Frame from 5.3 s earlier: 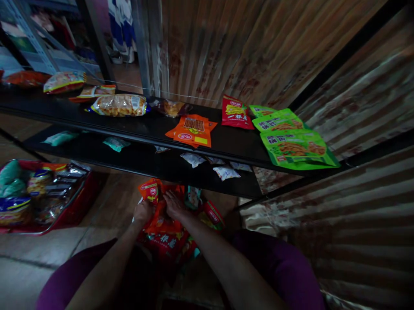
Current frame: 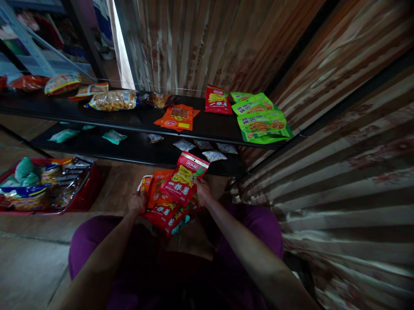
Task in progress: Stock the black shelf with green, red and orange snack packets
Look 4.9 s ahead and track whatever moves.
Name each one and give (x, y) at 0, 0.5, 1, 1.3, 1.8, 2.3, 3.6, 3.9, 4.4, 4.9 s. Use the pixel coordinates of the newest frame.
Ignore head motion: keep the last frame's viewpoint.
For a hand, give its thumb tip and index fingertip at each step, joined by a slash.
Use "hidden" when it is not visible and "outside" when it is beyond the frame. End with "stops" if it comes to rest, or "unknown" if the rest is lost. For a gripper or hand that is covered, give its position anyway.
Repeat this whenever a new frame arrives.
red snack packet with yellow sticks picture: (185, 177) (187, 184) (195, 178) (197, 179) (205, 185) (207, 186) (208, 165) (208, 165) (206, 158) (208, 152)
left hand: (145, 193)/(144, 193) (179, 169)/(181, 171) (189, 163)/(188, 165) (189, 168)/(188, 168) (199, 170)/(196, 174) (200, 169)/(196, 174) (201, 165)/(196, 167) (199, 163)/(196, 167) (194, 156)/(193, 161) (200, 151)/(195, 155)
right hand: (194, 176)/(191, 178) (197, 175)/(192, 175) (208, 173)/(202, 172) (209, 174)/(203, 174) (220, 166)/(211, 168) (221, 161)/(212, 165) (220, 165)/(213, 164) (221, 166)/(213, 165) (222, 170)/(214, 168) (224, 172)/(217, 166)

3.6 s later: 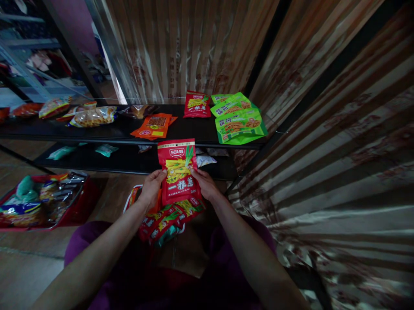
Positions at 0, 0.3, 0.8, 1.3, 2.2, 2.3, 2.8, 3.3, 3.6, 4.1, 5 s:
red snack packet with yellow sticks picture: (179, 171) (178, 171) (174, 163) (175, 157) (186, 146) stops
left hand: (168, 171)/(167, 173) (166, 169)/(167, 173) (159, 162)/(162, 168) (162, 157)/(163, 161) (175, 166)/(174, 167) (175, 165)/(174, 167) (178, 170)/(175, 169) stops
right hand: (190, 170)/(187, 169) (190, 170)/(187, 169) (190, 174)/(186, 173) (191, 176)/(187, 171) (194, 175)/(194, 162) (194, 175)/(194, 161) (193, 173)/(195, 157) (193, 174)/(194, 158) (195, 175)/(194, 159) (196, 175)/(195, 159) (196, 174)/(197, 159)

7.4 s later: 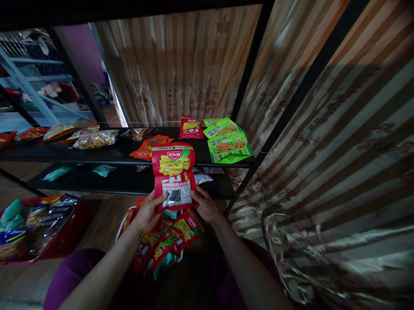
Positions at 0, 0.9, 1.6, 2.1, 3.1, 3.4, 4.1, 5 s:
red snack packet with yellow sticks picture: (174, 177) (172, 178) (171, 180) (178, 193) (181, 198) (177, 195) (158, 171) hidden
left hand: (169, 194)/(170, 188) (163, 176)/(164, 175) (164, 173)/(166, 171) (173, 180)/(175, 181) (173, 182)/(176, 183) (170, 179)/(173, 180) (148, 158)/(155, 158) (183, 171)/(179, 162)
right hand: (191, 192)/(186, 187) (191, 192)/(185, 186) (193, 191)/(188, 186) (195, 190)/(191, 186) (198, 185)/(195, 187) (196, 186)/(196, 176) (172, 210)/(181, 185) unknown

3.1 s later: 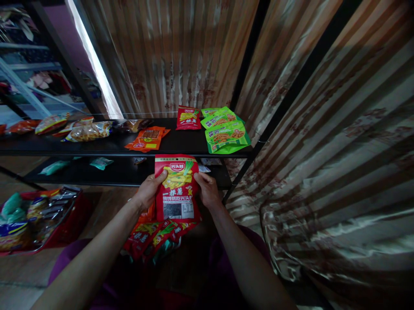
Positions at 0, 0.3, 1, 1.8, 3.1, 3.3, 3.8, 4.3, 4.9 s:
red snack packet with yellow sticks picture: (177, 188) (174, 185) (153, 161) hidden (189, 151) (189, 151) (178, 144) (183, 135) (186, 134)
left hand: (169, 172)/(173, 173) (166, 170)/(169, 171) (142, 148)/(150, 149) (179, 161)/(175, 152) (175, 166)/(175, 169) (173, 165)/(174, 169) (163, 159)/(166, 163) (168, 148)/(168, 152) (177, 156)/(174, 155)
right hand: (194, 175)/(192, 177) (193, 176)/(193, 166) (169, 200)/(177, 175) unknown

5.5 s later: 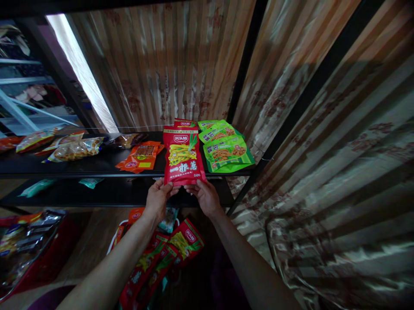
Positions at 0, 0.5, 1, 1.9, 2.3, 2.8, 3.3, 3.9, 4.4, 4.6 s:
red snack packet with yellow sticks picture: (182, 156) (182, 159) (181, 161) (179, 159) (180, 161) (180, 161) (178, 161) (184, 138) (181, 134) (179, 133)
left hand: (174, 182)/(171, 179) (171, 183)/(169, 180) (167, 181)/(168, 181) (166, 182)/(167, 182) (167, 181)/(167, 182) (169, 182)/(171, 182) (167, 181)/(168, 179) (171, 161)/(169, 157) (171, 154)/(169, 150) (170, 154)/(168, 150)
right hand: (197, 180)/(194, 182) (196, 181)/(193, 181) (196, 181)/(193, 181) (196, 181)/(197, 178) (196, 181)/(197, 177) (200, 183)/(198, 179) (196, 180)/(195, 178) (201, 159)/(202, 160) (197, 152)/(199, 153) (196, 152)/(198, 153)

